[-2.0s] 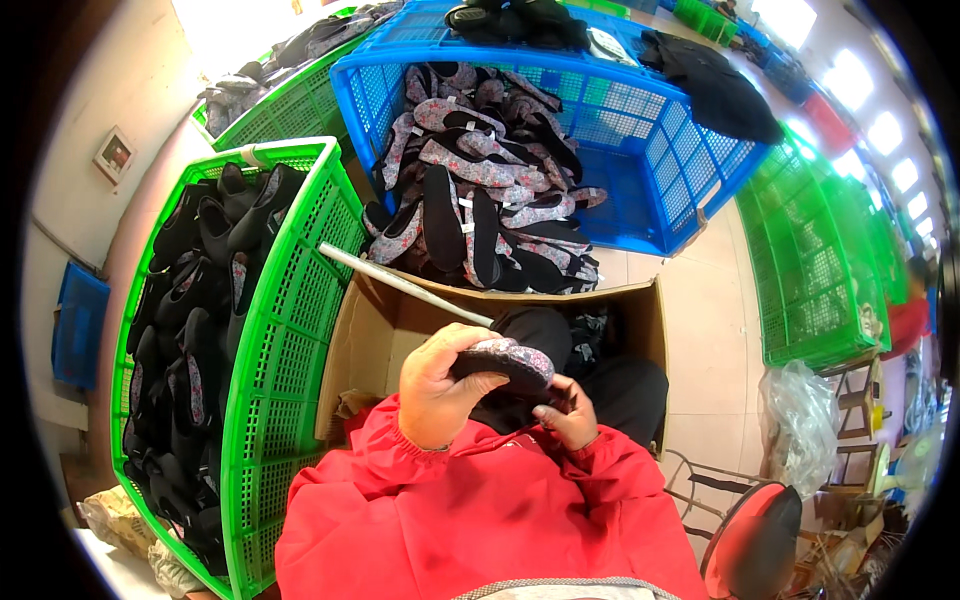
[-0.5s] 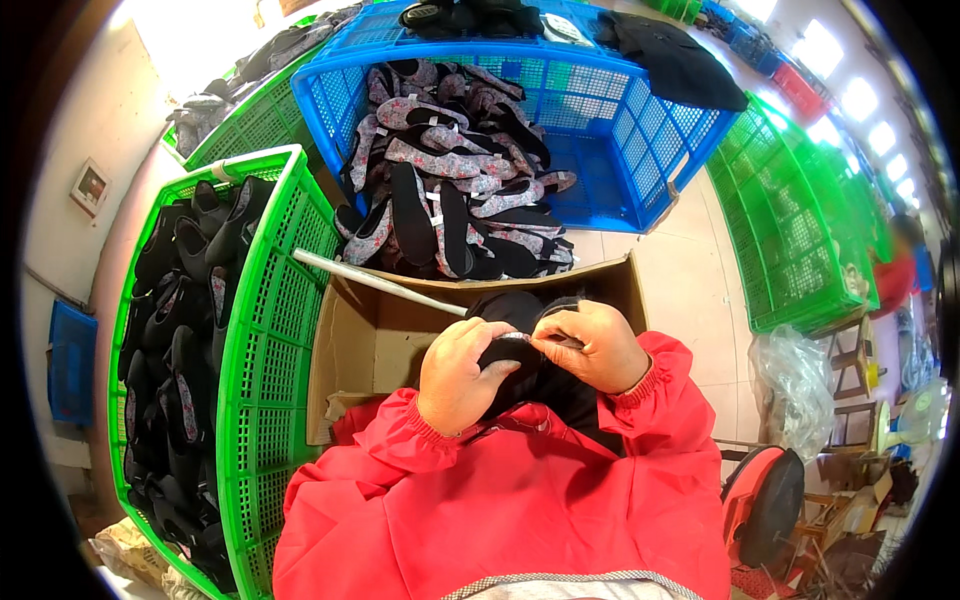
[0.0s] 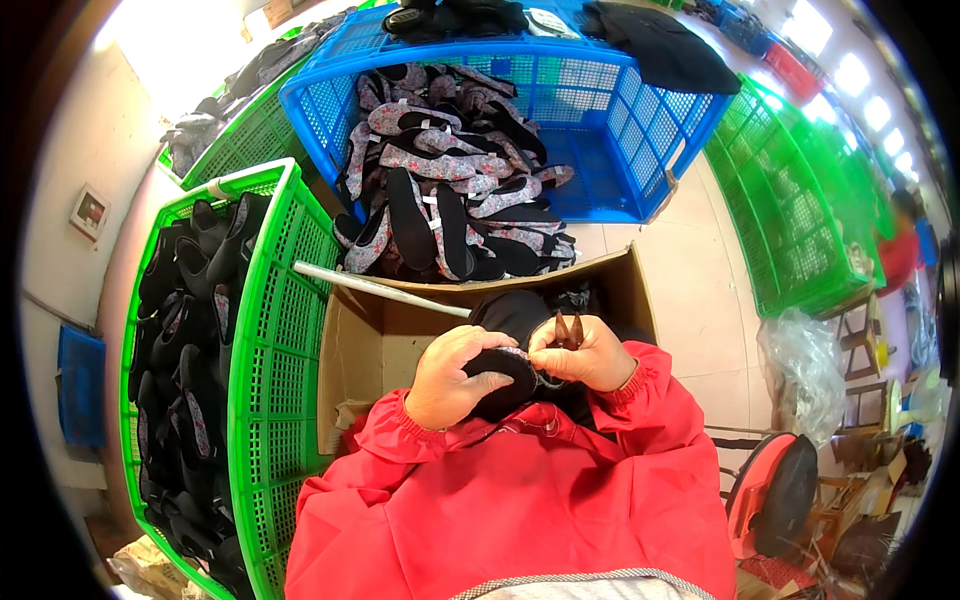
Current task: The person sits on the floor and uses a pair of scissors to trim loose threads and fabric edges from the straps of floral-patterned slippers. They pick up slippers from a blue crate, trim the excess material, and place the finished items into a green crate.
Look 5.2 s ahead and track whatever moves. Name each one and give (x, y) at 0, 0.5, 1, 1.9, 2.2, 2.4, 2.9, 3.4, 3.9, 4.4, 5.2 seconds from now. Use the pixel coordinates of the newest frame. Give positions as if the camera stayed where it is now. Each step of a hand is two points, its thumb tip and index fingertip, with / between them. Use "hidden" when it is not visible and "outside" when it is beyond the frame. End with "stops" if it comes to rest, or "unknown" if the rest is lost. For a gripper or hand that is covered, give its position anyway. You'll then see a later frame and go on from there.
floral slipper with black sole: (499, 375) (491, 381) (470, 352) (463, 319) (445, 310) (442, 311) (470, 330) (468, 329) (464, 328) (455, 325) (449, 325)
small thread scissors: (569, 333) (556, 335) (563, 331) (524, 338) (527, 335) (526, 333) (529, 334) (516, 333) (511, 331) (516, 337) (522, 366)
left hand: (509, 380)/(509, 347) (498, 386)/(499, 357) (473, 359)/(462, 330) (453, 341)/(453, 339) (453, 346)/(463, 345) (455, 353)/(465, 348) (455, 348)/(455, 340) (448, 347)/(441, 334) (446, 348)/(437, 334) (451, 339)/(432, 325) (392, 290)/(387, 261)
right hand: (535, 358)/(535, 358) (522, 363)/(522, 363) (526, 342)/(524, 342) (487, 348)/(483, 353) (492, 347)/(489, 350) (492, 348)/(492, 349) (487, 347)/(490, 351) (477, 343)/(478, 345) (473, 343)/(474, 345) (481, 340)/(479, 339) (489, 383)/(489, 361)

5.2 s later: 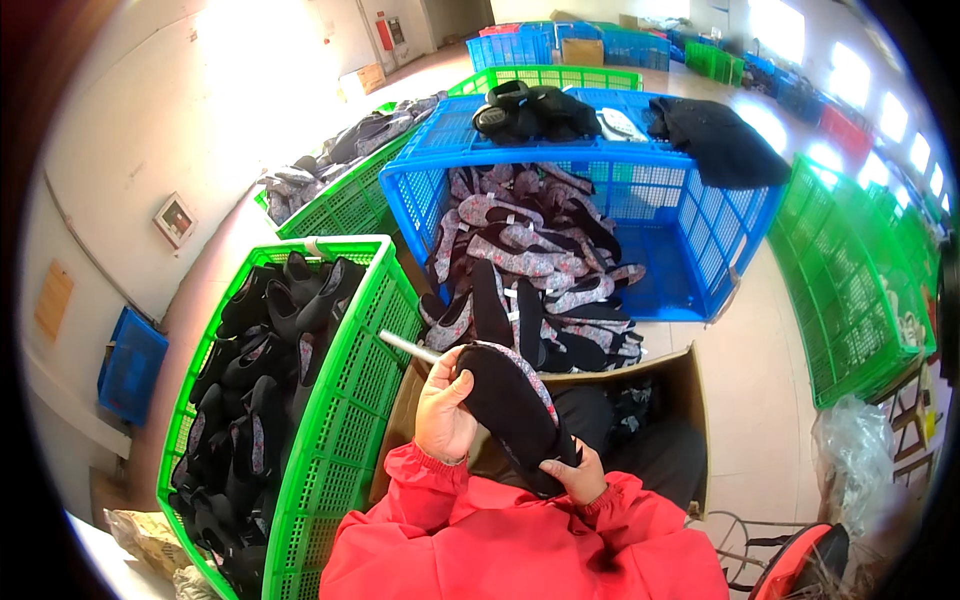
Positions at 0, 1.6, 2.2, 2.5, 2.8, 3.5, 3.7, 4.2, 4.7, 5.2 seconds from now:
floral slipper with black sole: (514, 408) (446, 177) (441, 89) (467, 114) (466, 119) stops
floral slipper with black sole and white tag: (526, 319) (526, 319) (526, 319) (526, 319) (526, 319) (526, 319) (526, 319) (524, 323) (556, 346) (573, 432)
small thread scissors: (574, 451) (589, 432) (597, 426) (597, 423) (600, 423) (606, 427) (604, 425) (602, 424) (607, 427) (646, 462)
left hand: (471, 372)/(468, 347) (431, 228)/(437, 224) (435, 113)/(420, 108) (468, 144)/(457, 123) (466, 142)/(447, 119) (456, 180)/(444, 161) (477, 276)/(463, 259) (526, 358)/(518, 362) (537, 404)/(537, 390) (497, 433)/(507, 420)
right hand: (542, 463)/(546, 444) (574, 427)/(572, 418) (587, 422)/(587, 412) (588, 420)/(588, 411) (588, 420)/(589, 410) (591, 423)/(592, 416) (592, 422)/(591, 413) (589, 420)/(589, 411) (595, 421)/(591, 413) (625, 459)/(636, 440)

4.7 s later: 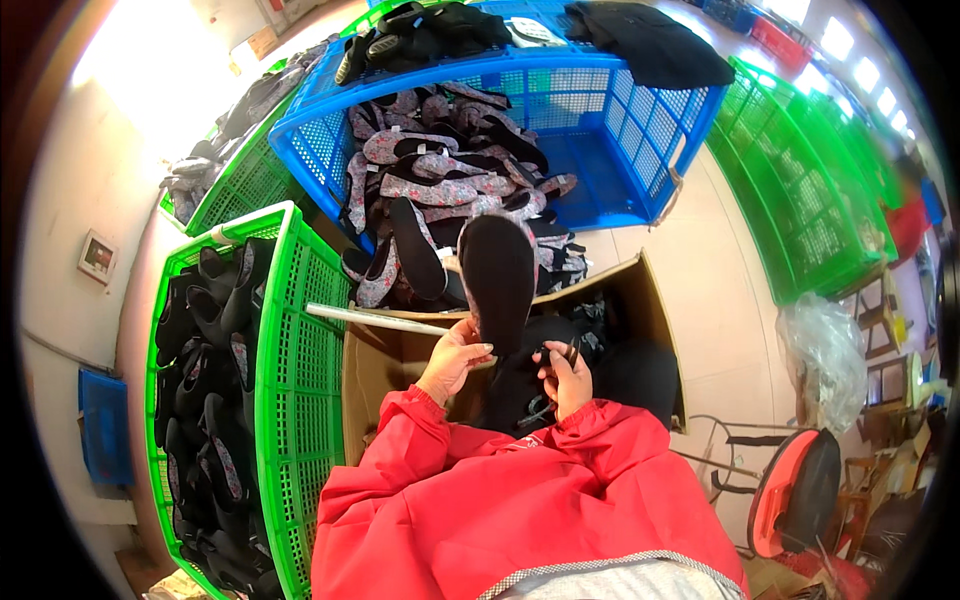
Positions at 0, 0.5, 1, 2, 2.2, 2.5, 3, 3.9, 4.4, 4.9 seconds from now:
floral slipper with black sole and white tag: (497, 279) (534, 373) (546, 393) (539, 396) (540, 397) (528, 394) (525, 394) (517, 392) stops
small thread scissors: (570, 357) (619, 389) (612, 393) (613, 395) (618, 391) (640, 376) (591, 377) (576, 379) (572, 376) (580, 369)
left hand: (489, 346)/(486, 331) (454, 389)/(461, 373) (504, 395)/(512, 371) (556, 365)/(550, 365) (560, 371)/(551, 365) (563, 384)/(557, 374) (556, 368)/(552, 367) stops
right hand: (555, 353)/(549, 345) (597, 390)/(603, 367) (588, 394)/(592, 378) (588, 402)/(592, 388) (591, 401)/(596, 383) (619, 379)/(614, 365) (596, 383)/(594, 370) (577, 384)/(583, 376) (573, 383)/(580, 373) (577, 377)/(582, 368)

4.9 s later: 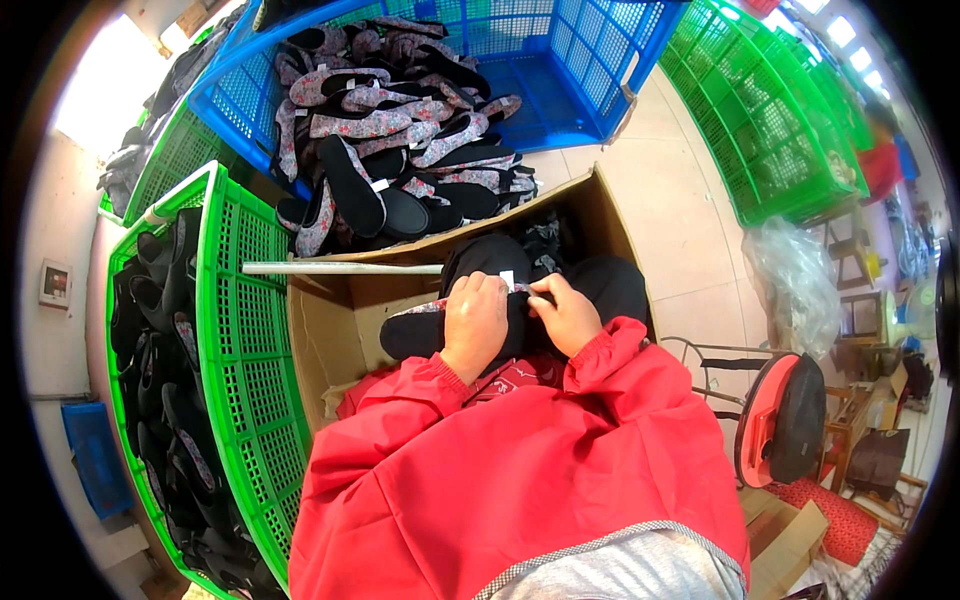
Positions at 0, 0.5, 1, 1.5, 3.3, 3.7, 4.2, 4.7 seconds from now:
floral slipper with black sole and white tag: (465, 325) (495, 332) (504, 335) (504, 341) (499, 346) (493, 333) (496, 314) (493, 315)
small thread scissors: (535, 292) (564, 316) (560, 323) (556, 321) (548, 325) (555, 327) (564, 310) (574, 307)
left hand: (503, 290)/(502, 288) (507, 300)/(501, 299) (527, 314)/(528, 301) (529, 306)/(527, 306) (551, 306)/(544, 307) (531, 264)/(543, 240) (501, 344)/(506, 312) (474, 332)/(491, 294)
right hand: (533, 301)/(537, 291) (543, 325)/(552, 310) (532, 347)/(550, 298) (539, 338)/(540, 305) (552, 339)/(543, 326) (544, 342)/(542, 315) (551, 317)/(543, 298) (563, 309)/(548, 296)

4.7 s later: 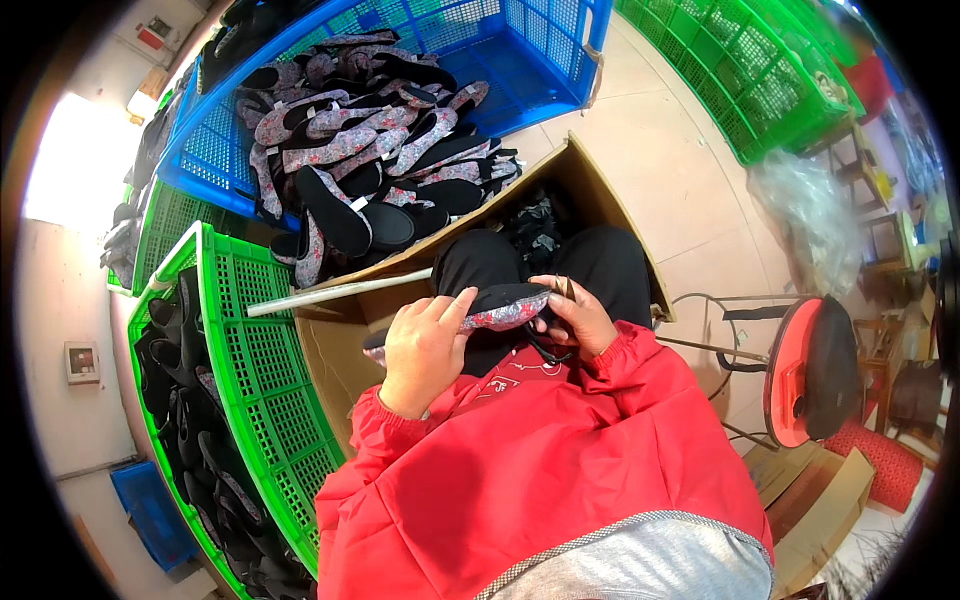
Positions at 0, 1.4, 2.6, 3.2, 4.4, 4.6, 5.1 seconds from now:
floral slipper with black sole and white tag: (480, 313) (479, 331) (487, 327) (480, 285) (472, 345) (475, 348) (490, 351)
left hand: (464, 335)/(471, 294) (530, 277)/(518, 281) (519, 246)/(511, 225) (462, 314)/(456, 304) (452, 407)/(449, 406) (458, 404)/(451, 396) (495, 331)/(483, 322)
right hand: (552, 295)/(536, 283) (555, 305)/(561, 293) (542, 317)/(551, 290) (553, 306)/(558, 313) (511, 297)/(517, 293) (524, 282)/(530, 281) (527, 281)/(534, 284)

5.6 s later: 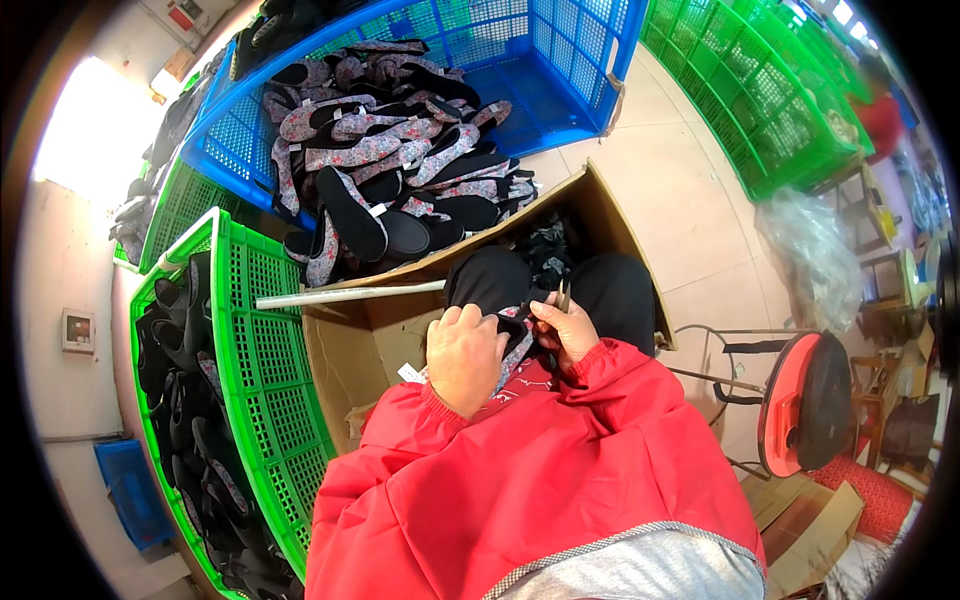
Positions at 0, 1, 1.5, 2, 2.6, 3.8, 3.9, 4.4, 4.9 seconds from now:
floral slipper with black sole and white tag: (506, 351) (501, 357) (497, 363) (498, 366) (499, 363) (501, 362) (500, 361) (491, 362) (480, 367)
small thread scissors: (564, 297) (569, 301) (516, 343) (515, 340) (511, 340) (516, 343) (515, 343) (563, 313) (541, 320)
left hand: (503, 338)/(497, 326) (490, 332)/(488, 334) (491, 336)/(489, 336) (492, 339)/(492, 338) (492, 340)/(491, 340) (492, 342)/(492, 342) (491, 339)/(490, 339) (484, 329)/(483, 325) (472, 283)/(471, 274)
right hand: (535, 303)/(547, 309) (554, 307)/(530, 314) (525, 352)/(516, 338) (527, 345)/(520, 350) (526, 345)/(519, 355) (524, 346)/(518, 351) (526, 345)/(518, 349) (549, 329)/(545, 316) (550, 324)/(533, 329)

